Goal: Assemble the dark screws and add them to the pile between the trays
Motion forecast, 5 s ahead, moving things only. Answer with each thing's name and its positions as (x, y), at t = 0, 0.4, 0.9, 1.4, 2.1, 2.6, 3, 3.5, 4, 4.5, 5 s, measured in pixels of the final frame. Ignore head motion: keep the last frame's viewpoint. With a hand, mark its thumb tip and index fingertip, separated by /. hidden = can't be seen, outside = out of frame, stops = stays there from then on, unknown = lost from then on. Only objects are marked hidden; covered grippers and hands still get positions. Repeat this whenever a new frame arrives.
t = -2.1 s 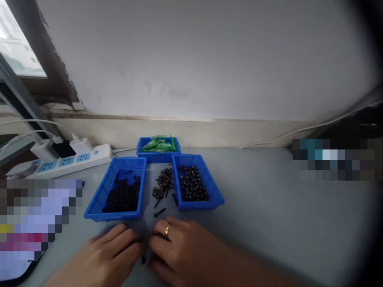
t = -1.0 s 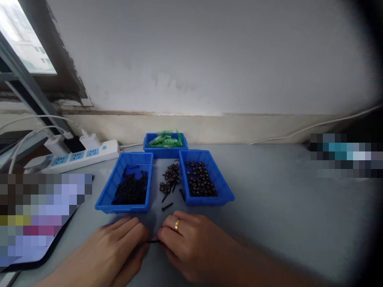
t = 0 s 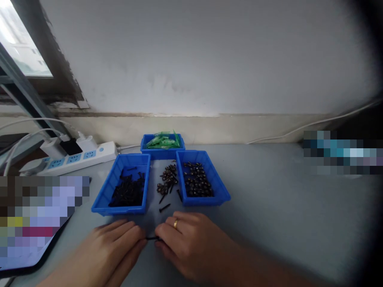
dark screw: (151, 238) (151, 238) (151, 239) (150, 238) (152, 246) (150, 253) (149, 252) (148, 251) (151, 255) stops
left hand: (139, 244)/(141, 256) (140, 245)/(140, 261) (140, 246)/(139, 257) (142, 246)/(139, 259) (142, 253)/(146, 255) (139, 254)/(147, 259) unknown
right hand: (162, 240)/(163, 243) (156, 243)/(161, 238) (163, 240)/(164, 244) (161, 240)/(164, 246) (159, 245)/(165, 254) (149, 256)/(164, 255) (152, 258)/(163, 259) (156, 250)/(166, 257) (160, 252)/(164, 256) (158, 254)/(166, 257) (151, 265)/(168, 276)

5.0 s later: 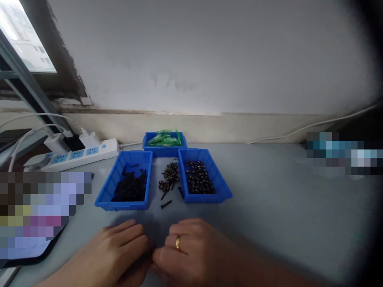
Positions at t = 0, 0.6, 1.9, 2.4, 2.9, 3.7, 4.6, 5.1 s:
dark screw: (155, 249) (156, 248) (153, 240) (153, 233) stops
left hand: (141, 251)/(145, 265) (145, 246)/(150, 254) (145, 240)/(142, 254) (145, 241)/(142, 244) (145, 239)/(146, 243) (143, 241)/(143, 247) (144, 242)/(139, 252) (143, 237)/(142, 254)
right hand: (154, 259)/(170, 270) (158, 249)/(164, 257) (164, 245)/(169, 246) (160, 236)/(166, 242) (162, 232)/(164, 236) (163, 233)/(166, 239) (162, 235)/(167, 241) (161, 235)/(164, 236)

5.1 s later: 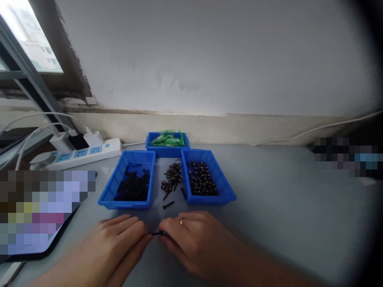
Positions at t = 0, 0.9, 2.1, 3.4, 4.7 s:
dark screw: (157, 234) (154, 234) (156, 234) hidden (155, 248)
left hand: (146, 237)/(144, 254) (149, 240)/(143, 254) (143, 239)/(143, 253) (133, 248)/(146, 260) (147, 250)/(156, 244)
right hand: (163, 235)/(166, 237) (162, 236)/(167, 240) (162, 238)/(168, 239) (161, 245)/(163, 247) (160, 243)/(170, 247)

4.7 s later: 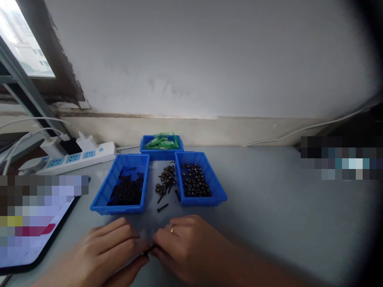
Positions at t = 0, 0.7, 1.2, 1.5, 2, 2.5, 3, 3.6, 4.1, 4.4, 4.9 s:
dark screw: (148, 251) (146, 253) (150, 244) (153, 251) (151, 245) (149, 244) (147, 243) (140, 257) (146, 248) (148, 242) (151, 253)
left hand: (139, 253)/(149, 247) (139, 250)/(136, 267) (140, 248)/(139, 252) (143, 260)/(151, 263) (138, 252)/(146, 255) (142, 256)/(136, 275) (137, 247)/(133, 261) (128, 250)/(143, 258) (143, 248)/(138, 256) (140, 246)/(133, 262) (142, 257)/(150, 262)
right hand: (153, 247)/(164, 249) (154, 254)/(163, 264) (158, 247)/(163, 252) (158, 249)/(163, 255) (156, 245)/(164, 248) (151, 259)/(163, 265) (158, 247)/(162, 250) (152, 252)/(161, 253) (152, 253)/(163, 254) (156, 249)/(161, 249) (152, 255)/(162, 258)

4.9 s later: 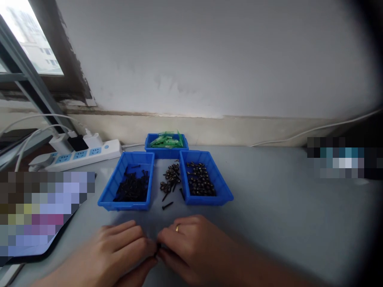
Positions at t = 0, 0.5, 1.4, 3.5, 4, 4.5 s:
dark screw: (157, 250) (155, 242) (154, 242) (151, 246) (150, 241) (149, 235)
left hand: (150, 253)/(158, 258) (145, 242)/(141, 259) (149, 241)/(139, 256) unknown
right hand: (158, 252)/(168, 255) (159, 250)/(164, 247) (166, 246)/(169, 249) (150, 251)/(160, 242) unknown

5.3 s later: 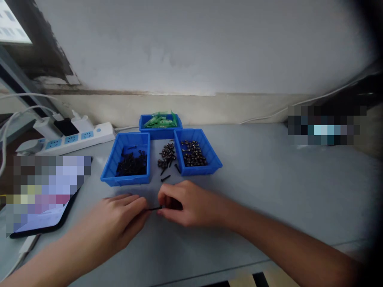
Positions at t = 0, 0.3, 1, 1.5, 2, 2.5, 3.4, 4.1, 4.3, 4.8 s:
left hand: (147, 211)/(142, 223) (153, 213)/(151, 223) (155, 209)/(152, 221) (156, 211)/(150, 217) (159, 216)/(162, 215) (158, 210)/(155, 216) (158, 210)/(151, 216) (158, 209)/(150, 219) (158, 210)/(152, 221) (159, 215)/(152, 219)
right hand: (160, 216)/(163, 211) (167, 219)/(167, 216) (167, 210)/(173, 210) (165, 205)/(165, 208) (164, 212)/(165, 211) (164, 211)/(164, 210) (168, 211)/(169, 211) (165, 210)/(166, 210) (163, 213)/(164, 213) (163, 213)/(164, 214)

